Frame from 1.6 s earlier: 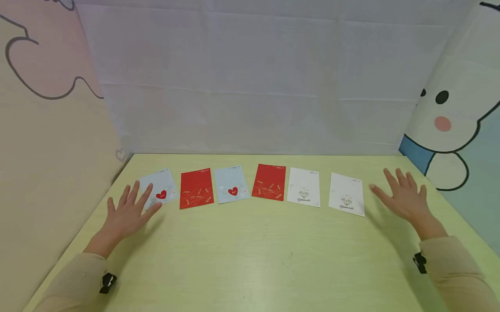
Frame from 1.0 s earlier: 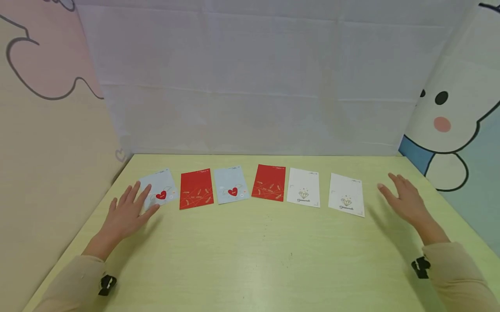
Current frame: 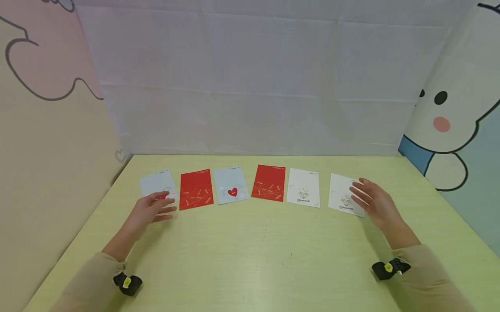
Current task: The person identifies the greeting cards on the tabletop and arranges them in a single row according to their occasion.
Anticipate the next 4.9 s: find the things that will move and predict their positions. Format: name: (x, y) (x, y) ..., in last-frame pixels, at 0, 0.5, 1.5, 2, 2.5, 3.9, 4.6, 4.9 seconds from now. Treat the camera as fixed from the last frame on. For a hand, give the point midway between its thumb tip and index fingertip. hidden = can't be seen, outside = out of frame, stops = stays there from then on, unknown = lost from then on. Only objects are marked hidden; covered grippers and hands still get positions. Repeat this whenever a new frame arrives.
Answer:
red greeting card with gold pattern: (196, 189) (196, 189) (196, 189) (196, 189) (196, 189) (195, 189) (195, 197) (192, 206)
left hand: (169, 196) (170, 199) (169, 201) (172, 201) (173, 200) (177, 198) (174, 208) (172, 217)
right hand: (359, 179) (310, 183) (240, 187) (218, 191) (213, 193) (212, 195) (212, 200) (210, 204)

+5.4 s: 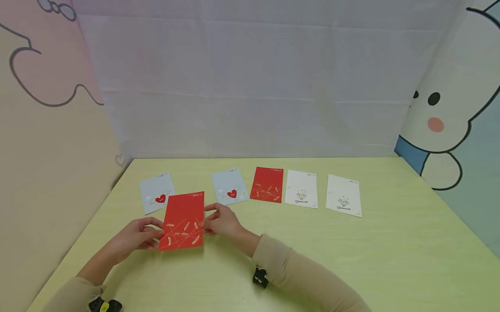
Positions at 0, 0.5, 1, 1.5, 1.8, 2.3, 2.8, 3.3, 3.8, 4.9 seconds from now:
red greeting card with gold pattern: (184, 221) (176, 230) (170, 237) (166, 238) (167, 238) (166, 238) (167, 239) (166, 234) stops
left hand: (164, 230) (156, 235) (149, 242) (147, 243) (147, 244) (147, 243) (147, 244) (152, 229) (179, 214) (235, 200)
right hand: (200, 216) (193, 227) (187, 234) (183, 237) (182, 238) (183, 238) (184, 238) (195, 226) (225, 210) (268, 192)

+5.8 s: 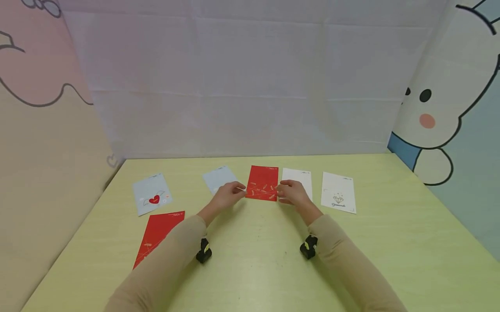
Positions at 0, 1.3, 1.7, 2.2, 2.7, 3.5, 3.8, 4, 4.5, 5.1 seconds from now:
red greeting card with gold pattern: (263, 183) (262, 182) (263, 180) (261, 182) (255, 186) (242, 196) (233, 201) (227, 208) (216, 221) (204, 231)
left hand: (244, 191) (248, 186) (248, 186) (244, 187) (238, 191) (224, 202) (215, 208) (208, 214) (197, 224) (185, 232)
right hand: (277, 185) (277, 186) (278, 184) (275, 186) (271, 188) (260, 197) (252, 201) (246, 207) (235, 216) (222, 224)

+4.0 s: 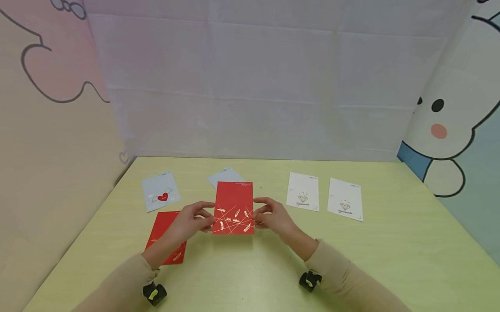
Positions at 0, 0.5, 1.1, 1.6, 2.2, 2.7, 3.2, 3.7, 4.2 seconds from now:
red greeting card with gold pattern: (234, 208) (222, 220) (210, 228) (208, 230) (209, 233) stops
left hand: (214, 213) (203, 223) (192, 230) stops
right hand: (252, 208) (241, 217) (228, 224) (225, 225) (224, 228) (223, 228) (224, 224) (222, 227) (220, 230)

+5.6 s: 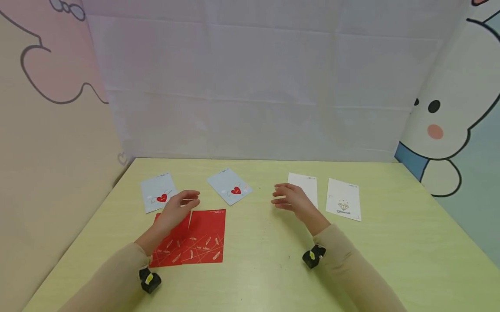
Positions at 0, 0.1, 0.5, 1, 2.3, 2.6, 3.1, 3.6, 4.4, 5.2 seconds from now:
light blue greeting card with red heart: (230, 186) (230, 186) (230, 186) (230, 186) (234, 182) (237, 178) (238, 177) (244, 176) (254, 183) (257, 205)
left hand: (197, 197) (201, 194) (206, 184) (208, 182) (220, 183) (227, 183) (228, 183) (231, 184) (238, 190) (239, 211)
right hand: (275, 188) (276, 187) (276, 185) (262, 179) (254, 183) (253, 183) (255, 184) (259, 185) (270, 190) (274, 210)

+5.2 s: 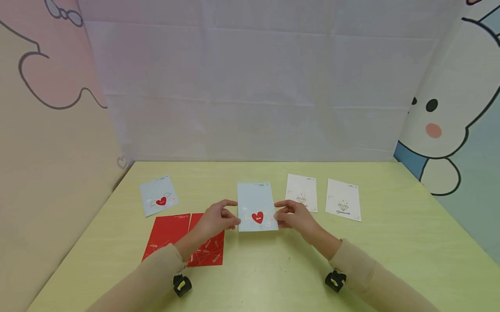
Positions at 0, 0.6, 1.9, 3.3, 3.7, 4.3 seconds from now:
light blue greeting card with red heart: (256, 207) (255, 225) (253, 235) stops
left hand: (238, 213) (236, 230) (236, 241) (228, 221) (189, 191) (139, 196)
right hand: (273, 211) (272, 227) (269, 237) (275, 212) (278, 188) (254, 183)

